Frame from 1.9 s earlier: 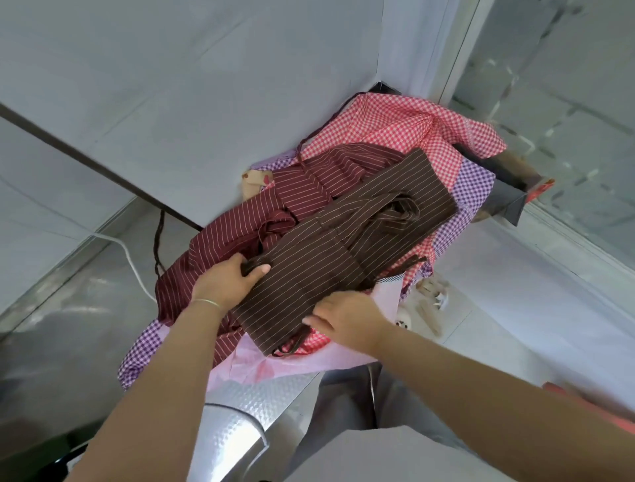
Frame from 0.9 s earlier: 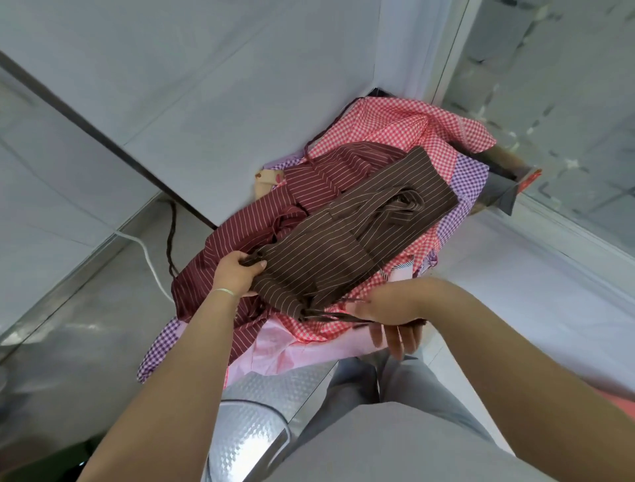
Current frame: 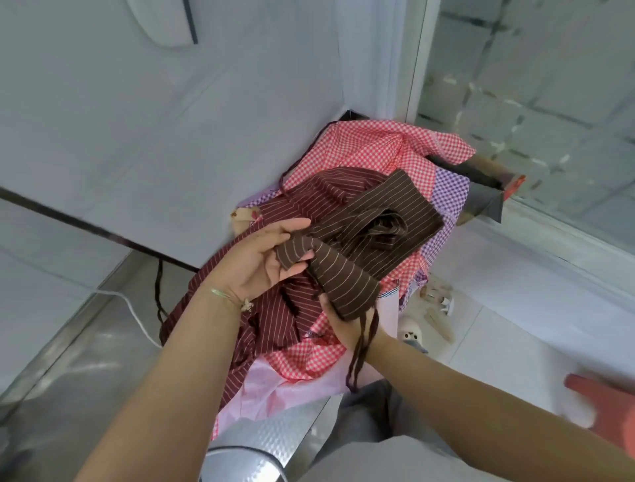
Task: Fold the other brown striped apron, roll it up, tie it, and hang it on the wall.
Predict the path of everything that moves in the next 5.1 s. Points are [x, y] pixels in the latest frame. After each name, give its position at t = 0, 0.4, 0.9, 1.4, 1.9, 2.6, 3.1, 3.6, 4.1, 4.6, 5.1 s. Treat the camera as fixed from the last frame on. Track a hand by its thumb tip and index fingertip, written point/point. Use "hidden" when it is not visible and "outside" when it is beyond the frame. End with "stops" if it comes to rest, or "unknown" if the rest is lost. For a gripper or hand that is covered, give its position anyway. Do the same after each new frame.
brown striped apron: [359, 244] [394, 229] [390, 228] [391, 237] [351, 79] [367, 240] [372, 232] [370, 236] [370, 232] stops
left hand: [290, 238]/[310, 224] [367, 227]/[347, 202] [369, 216]/[345, 208] [378, 209]/[387, 196] [349, 126]/[356, 107] [335, 239]/[318, 230] [371, 296]/[371, 272] [355, 292]/[358, 270] [344, 268]/[351, 260] [344, 255]/[338, 253] [348, 269]/[348, 256]
right hand: [317, 291]/[325, 280] [403, 228]/[417, 228] [405, 220]/[425, 232] [400, 225]/[373, 189] [409, 92]/[393, 61] [400, 214]/[408, 214] [371, 285]/[370, 254] [377, 302]/[373, 287] [389, 273]/[389, 273] [390, 265]/[402, 256] [390, 289]/[384, 268]

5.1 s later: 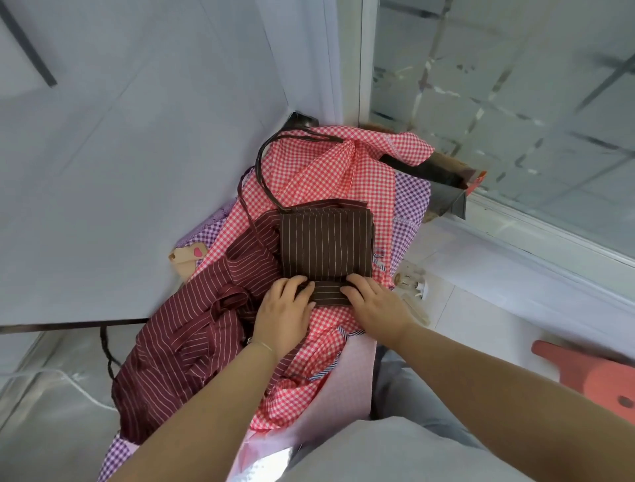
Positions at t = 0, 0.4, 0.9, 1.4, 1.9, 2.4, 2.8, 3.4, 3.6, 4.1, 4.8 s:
brown striped apron: [326, 253] [326, 249] [329, 236] [327, 224] [303, 231] [246, 230] [236, 195] [239, 200] [241, 219] [232, 245] [271, 273]
left hand: [308, 302]/[308, 285] [303, 279]/[304, 271] [310, 250]/[284, 251] [298, 238]/[306, 250] [309, 209]/[320, 212] [263, 209]/[251, 210] [263, 189]/[253, 185] [273, 237]/[236, 202] [280, 237]/[223, 196] [222, 239]/[241, 224] [268, 239]/[255, 209]
right hand: [356, 314]/[348, 293] [342, 281]/[345, 272] [339, 275]/[333, 255] [323, 250]/[320, 233] [306, 221]/[298, 234] [275, 251]/[261, 222] [261, 192]/[241, 195] [208, 192]/[232, 148] [212, 179]/[231, 143] [220, 137]/[243, 161] [133, 282]/[184, 279]

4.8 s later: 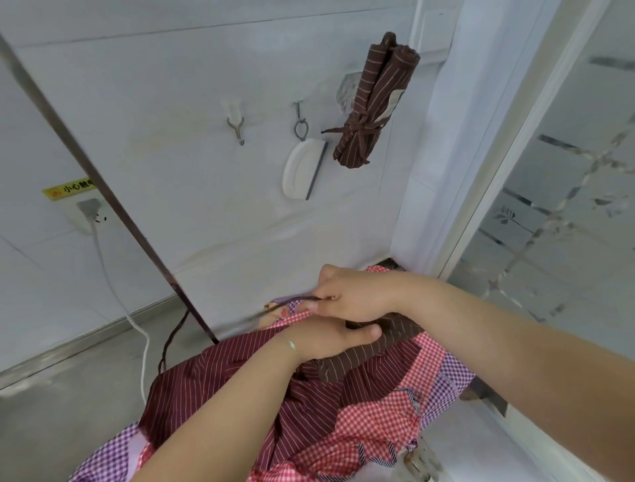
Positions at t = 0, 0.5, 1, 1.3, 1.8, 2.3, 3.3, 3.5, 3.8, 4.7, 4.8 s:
brown striped apron: [369, 345] [345, 310] [342, 314] [329, 282] [378, 356] [346, 296] [376, 324] [376, 325] [380, 325] [385, 323] [383, 338]
left hand: [377, 324]/[366, 304] [327, 287]/[340, 306] [313, 292]/[309, 301] [310, 273]/[330, 286] [369, 315]/[357, 337] [316, 284]/[333, 299] [343, 269]/[332, 312] [349, 271]/[345, 301] [370, 302]/[366, 311] [359, 289]/[372, 294] [359, 303]/[370, 303]
right hand: [304, 305]/[326, 319] [379, 221]/[353, 254] [374, 246]/[376, 268] [333, 303]/[322, 326] [360, 297]/[376, 310] [354, 299]/[368, 322] [384, 338]/[372, 329] [385, 341]/[375, 335] [399, 349]/[370, 330] [373, 306]/[374, 313] [367, 288]/[371, 307]

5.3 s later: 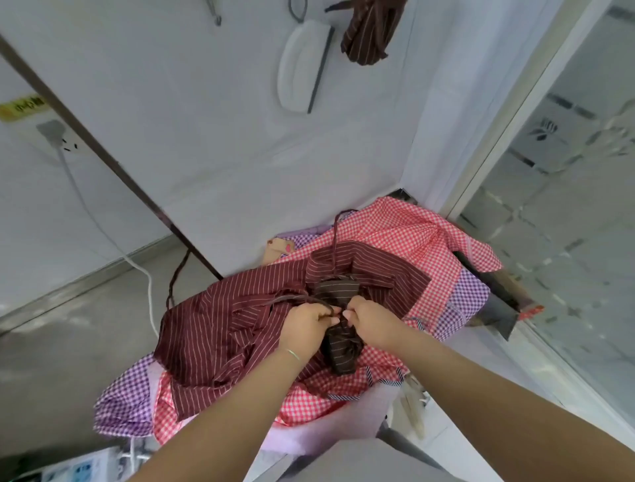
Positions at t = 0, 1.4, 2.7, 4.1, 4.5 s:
brown striped apron: [340, 326] [338, 330] [369, 309] [352, 253] [357, 245]
left hand: [335, 319]/[338, 313] [328, 319]/[335, 314] [364, 283]/[371, 274] [329, 226]/[340, 218] [349, 233]/[368, 229]
right hand: [345, 311]/[350, 316] [349, 314]/[341, 308] [373, 283]/[371, 281] [391, 229]/[392, 255] [383, 216]/[382, 228]

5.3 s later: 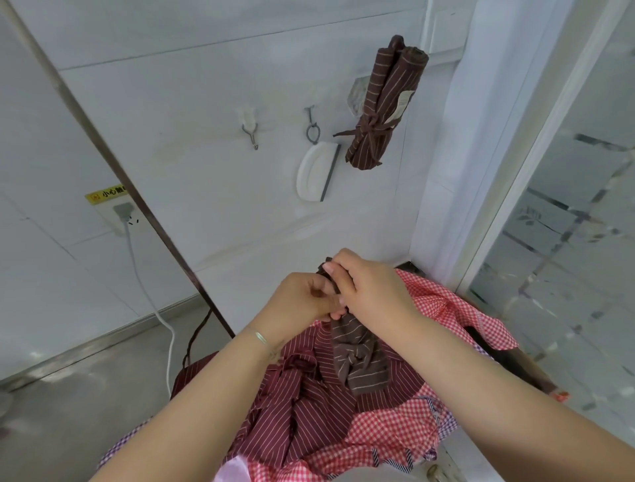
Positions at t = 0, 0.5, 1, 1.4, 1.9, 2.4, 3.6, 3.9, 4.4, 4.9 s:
brown striped apron: [354, 338] [346, 311] [336, 336] [339, 320] [322, 307] [333, 260] [308, 167] [286, 116] [274, 136] [268, 157]
left hand: [345, 299]/[343, 302] [330, 292]/[333, 283] [334, 297]/[342, 295] [330, 283]/[342, 271] [321, 261]/[320, 263] [326, 254]/[332, 254] [294, 177]/[295, 175] [255, 123]/[253, 125] [238, 123]/[235, 136] [234, 187]/[237, 187]
right hand: [324, 261]/[331, 265] [334, 288]/[338, 295] [342, 279]/[329, 280] [338, 277]/[327, 275] [343, 270]/[348, 270] [336, 245]/[340, 238] [312, 173]/[312, 153] [280, 141]/[287, 97] [263, 159]/[279, 122] [273, 203]/[299, 160]

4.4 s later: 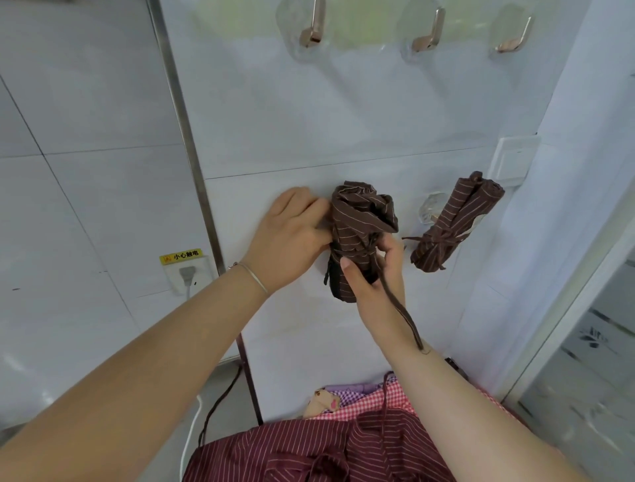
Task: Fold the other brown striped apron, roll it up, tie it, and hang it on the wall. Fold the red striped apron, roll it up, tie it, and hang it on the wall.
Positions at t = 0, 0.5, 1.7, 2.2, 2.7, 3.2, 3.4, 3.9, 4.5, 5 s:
brown striped apron: [357, 241] [348, 257] stops
red striped apron: [327, 452] [327, 452] outside [394, 480] [570, 432] outside outside [411, 473] [425, 449] [425, 450]
left hand: [327, 226]/[322, 236] [320, 286]/[320, 284] [387, 408]/[384, 422] [400, 353]/[412, 367] [413, 318]/[421, 297] outside/[281, 467] outside outside [352, 414]/[342, 388] [460, 439]/[437, 402]
right hand: [346, 260]/[366, 231] [345, 299]/[373, 262] [456, 390]/[447, 393] [430, 472]/[445, 448] outside outside outside outside [488, 416]/[482, 413] [484, 414]/[478, 418]

